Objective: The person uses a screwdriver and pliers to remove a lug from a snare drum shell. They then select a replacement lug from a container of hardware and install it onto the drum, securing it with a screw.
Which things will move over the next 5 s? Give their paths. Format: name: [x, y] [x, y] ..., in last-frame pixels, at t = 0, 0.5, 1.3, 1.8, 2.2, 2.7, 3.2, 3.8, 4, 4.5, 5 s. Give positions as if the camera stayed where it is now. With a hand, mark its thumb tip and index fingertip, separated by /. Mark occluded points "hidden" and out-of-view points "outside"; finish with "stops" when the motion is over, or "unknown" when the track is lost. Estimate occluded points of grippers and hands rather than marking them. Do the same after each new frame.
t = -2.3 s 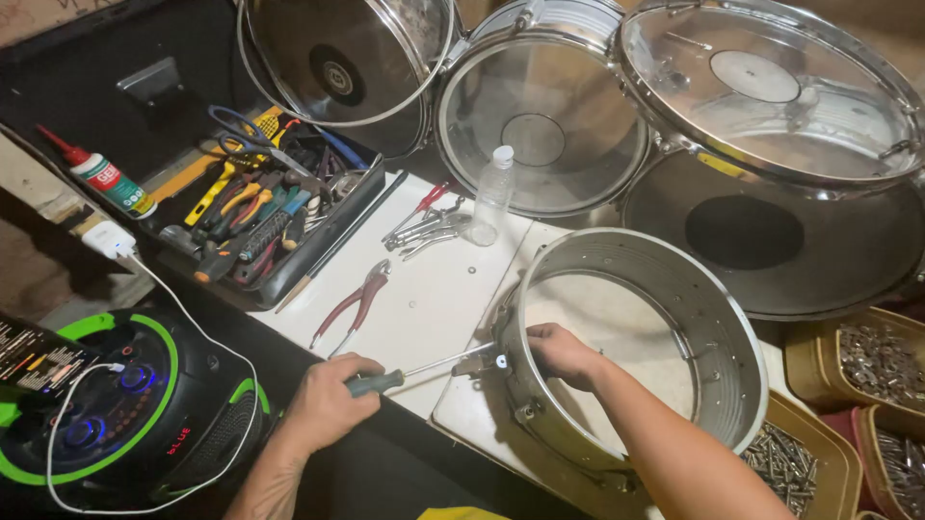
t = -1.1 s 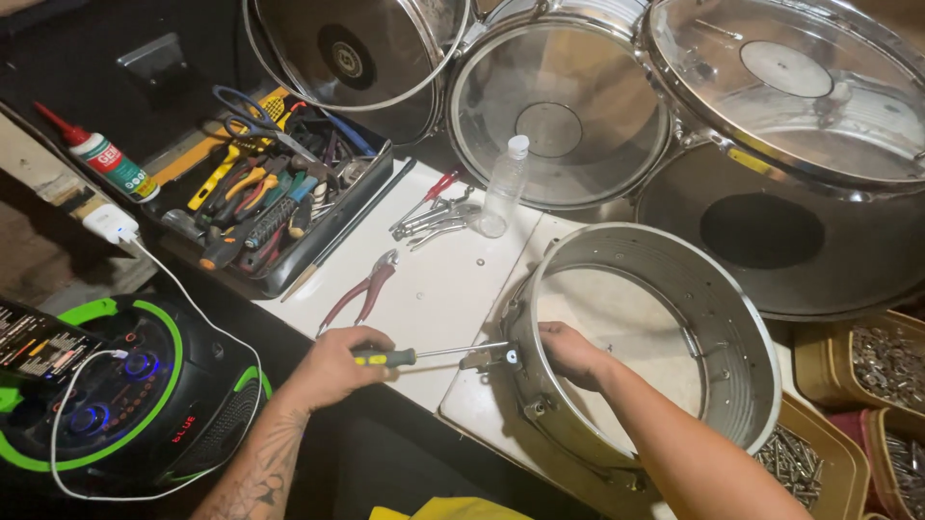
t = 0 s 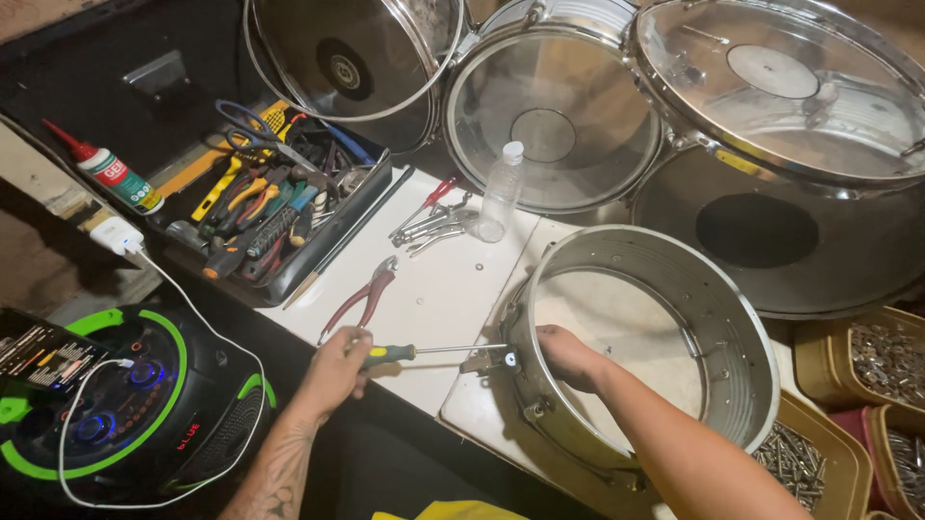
green and yellow screwdriver: [421, 351] [421, 354] [423, 348] [421, 347] [422, 349] [422, 352] [409, 366] [424, 396] [425, 399] [423, 387] [428, 403]
left hand: [367, 341]/[372, 339] [372, 338]/[373, 343] [382, 333]/[388, 342] [378, 354]/[375, 335] [395, 363]/[390, 345] [392, 358]/[388, 343] [384, 374]/[381, 362] [394, 407]/[398, 401] [396, 407]/[399, 403] [398, 395]/[394, 380] [387, 414]/[394, 405]
right hand: [515, 336]/[513, 355] [517, 337]/[514, 356] [516, 332]/[510, 354] [516, 334]/[509, 353] [520, 331]/[511, 346] [520, 336]/[511, 347] [518, 345]/[516, 360] [535, 373]/[537, 385] [532, 375]/[537, 390] [519, 374]/[522, 384] [528, 374]/[528, 391]

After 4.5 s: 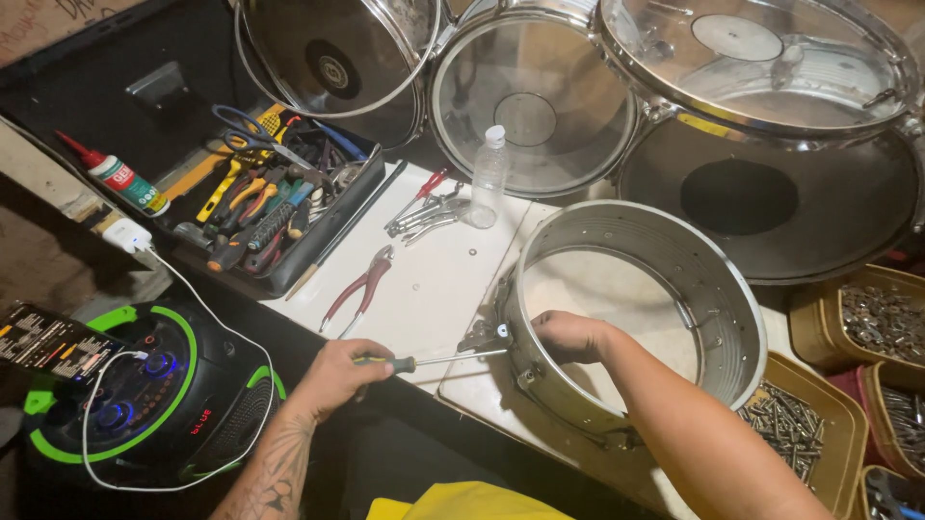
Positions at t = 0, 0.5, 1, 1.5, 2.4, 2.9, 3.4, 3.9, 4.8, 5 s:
green and yellow screwdriver: [419, 363] [424, 376] [427, 379] [427, 385] [382, 366] [394, 311] [423, 279] [520, 284] [410, 349] [405, 338]
left hand: [395, 370]/[392, 358] [385, 386]/[393, 381] [398, 389]/[403, 397] [410, 379]/[408, 412] [373, 374]/[369, 388] [382, 344]/[371, 324] [420, 320]/[405, 293] [486, 347]/[482, 332] [420, 363]/[422, 363] [414, 349]/[416, 345]
right hand: [512, 346]/[516, 357] [521, 347]/[521, 362] [518, 345]/[522, 360] [524, 352]/[519, 364] [530, 347]/[526, 362] [537, 338]/[539, 348] [553, 260]/[554, 261] [515, 312]/[514, 331] [406, 414]/[399, 379] [404, 398]/[408, 359]

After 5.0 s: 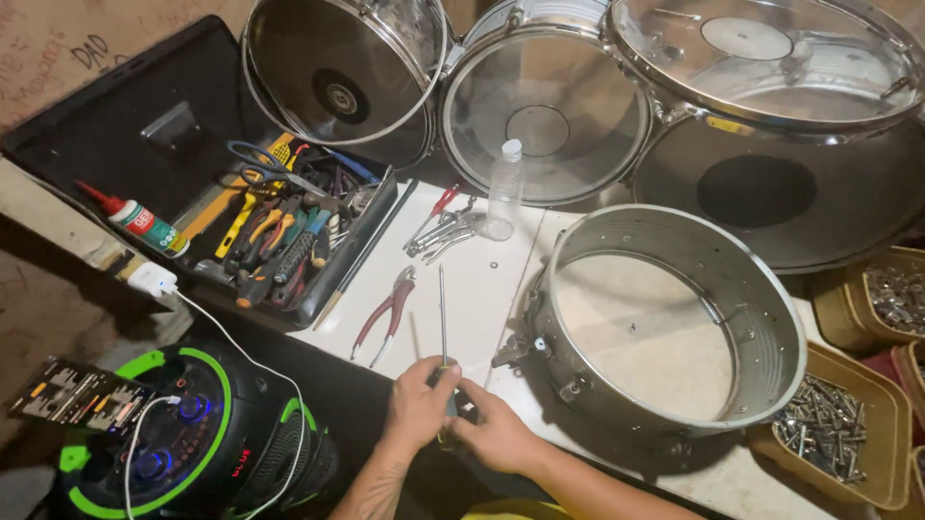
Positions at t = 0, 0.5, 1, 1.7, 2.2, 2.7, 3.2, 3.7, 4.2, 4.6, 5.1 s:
green and yellow screwdriver: [444, 358] [374, 315] [389, 347] [441, 323] [435, 337] [442, 327] [436, 331] [436, 331] [435, 336] [432, 340] [446, 325]
dark red-handled pliers: [390, 306] [390, 306] [432, 321] [667, 235] [614, 271] [629, 293] [601, 330] [596, 328] [595, 327] [596, 335] [608, 320]
left hand: [454, 369]/[453, 364] [395, 340]/[371, 323] [428, 370]/[420, 356] [468, 344]/[464, 339] [460, 353]/[456, 364] [467, 343]/[462, 357] [461, 346]/[455, 359] [460, 347]/[456, 360] [458, 351]/[452, 364] [455, 357]/[450, 366] [473, 341]/[467, 345]
right hand: [451, 420]/[448, 379] [438, 423]/[432, 419] [451, 372]/[446, 369] [691, 289]/[650, 253] [634, 301]/[622, 292] [657, 332]/[657, 324] [667, 360]/[635, 353] [637, 338]/[638, 343] [640, 334]/[638, 342] [644, 323]/[611, 327] [658, 333]/[657, 324]

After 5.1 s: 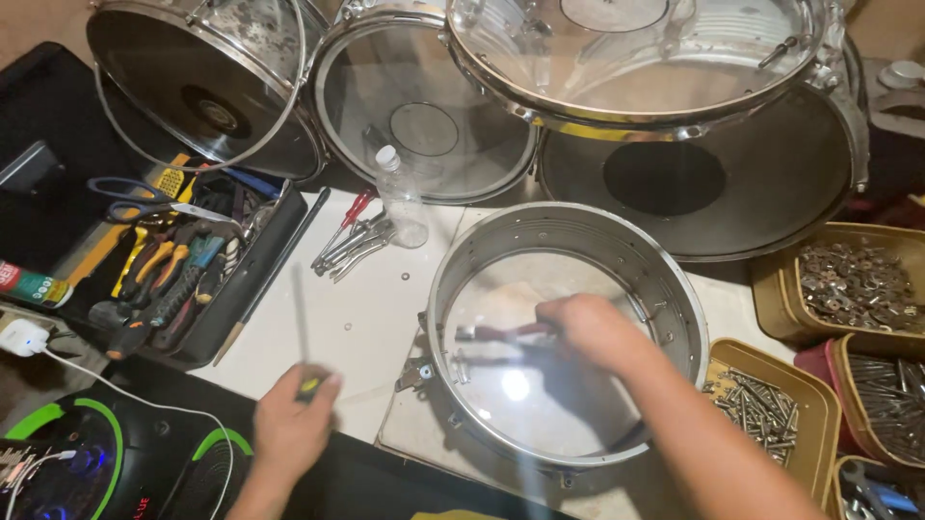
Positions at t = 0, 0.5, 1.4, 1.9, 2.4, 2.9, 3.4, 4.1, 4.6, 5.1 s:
green and yellow screwdriver: [305, 365] [421, 279] [322, 372] [323, 376] [321, 378] [304, 377] [298, 389] [337, 394] [335, 392] [335, 368]
dark red-handled pliers: [510, 332] [502, 320] [493, 344] [487, 346] [488, 346] [488, 345] [499, 345] [511, 346] stops
left hand: [337, 380]/[334, 383] [450, 299]/[452, 301] [340, 386]/[351, 372] [339, 396]/[348, 383] [338, 398]/[345, 386] [321, 401]/[325, 384] [286, 432]/[290, 383] [300, 414]/[318, 398] [310, 393]/[309, 418] [321, 377]/[312, 396]
right hand: [558, 346]/[558, 335] [548, 342]/[537, 341] [533, 348]/[516, 342] [517, 349]/[510, 343] [517, 349]/[508, 343] [505, 348]/[511, 323] [504, 353]/[514, 334] [535, 359]/[513, 334] [527, 359]/[514, 337] [507, 356]/[515, 332]

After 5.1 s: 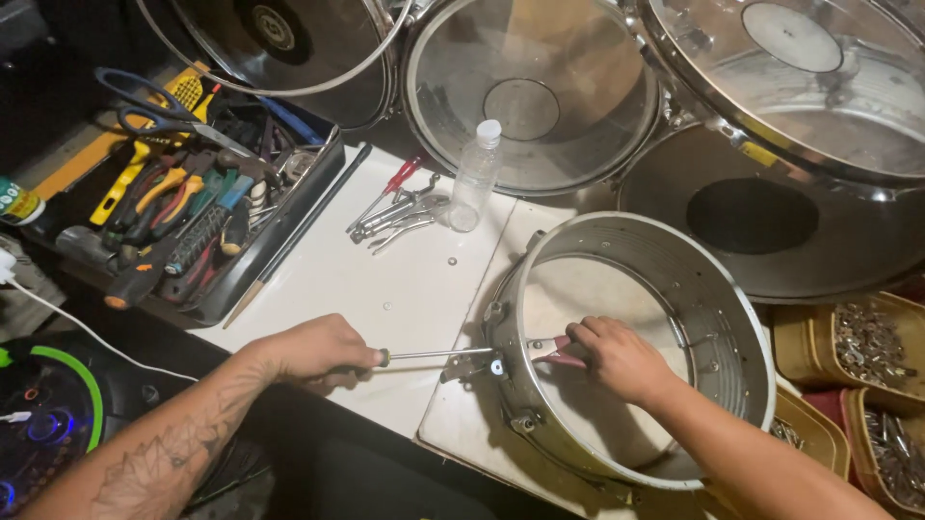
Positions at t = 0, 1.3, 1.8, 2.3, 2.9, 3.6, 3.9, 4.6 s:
green and yellow screwdriver: [393, 355] [390, 368] [392, 366] [394, 373] [390, 365] [369, 358] [330, 303] [335, 288]
left hand: [380, 364]/[363, 383] [375, 372]/[339, 388] [385, 354]/[356, 396] [386, 364]/[359, 398] [390, 361]/[356, 384] [366, 351]/[343, 378] [323, 332]/[298, 322] [408, 195]/[411, 193]

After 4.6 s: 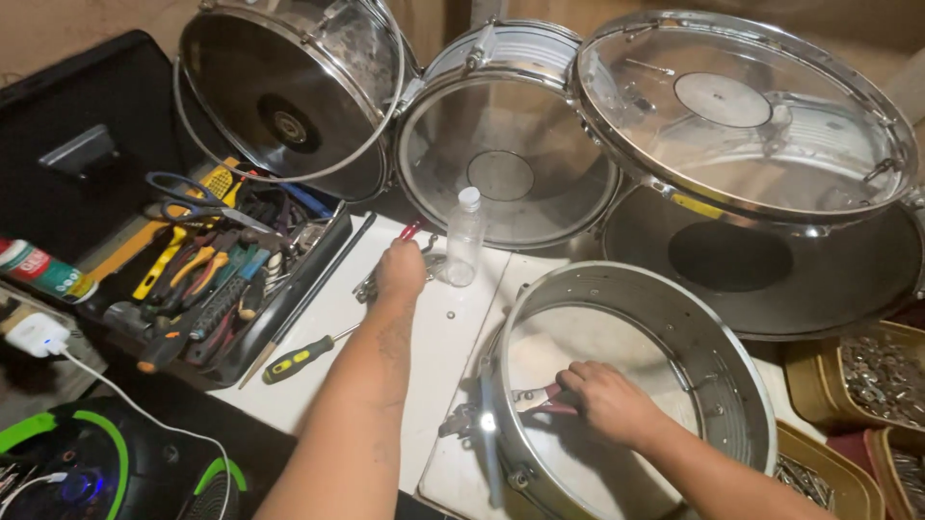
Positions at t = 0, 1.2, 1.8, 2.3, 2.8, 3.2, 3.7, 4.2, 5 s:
dark red-handled pliers: [554, 397] [553, 402] [554, 401] [554, 400] [553, 401] [552, 402] [551, 402] [548, 404] [560, 418]
small metal socket wrench: hidden [386, 354] [455, 372] [465, 362] [466, 365] [469, 388] [470, 411] [408, 395] [366, 422]
left hand: [407, 257]/[411, 254] [413, 373]/[410, 372] [481, 390]/[468, 397] [483, 393]/[474, 387] [488, 413]/[480, 398] [478, 426]/[458, 422] [488, 424]/[484, 420] [422, 400]/[422, 401] [380, 425]/[374, 422]
right hand: [550, 412]/[557, 394] [562, 408]/[563, 397] [564, 406]/[567, 394] [571, 406]/[565, 392] [567, 405]/[564, 394] [565, 411]/[566, 397] [564, 406]/[566, 396] [578, 400]/[568, 398] [599, 423]/[573, 420]

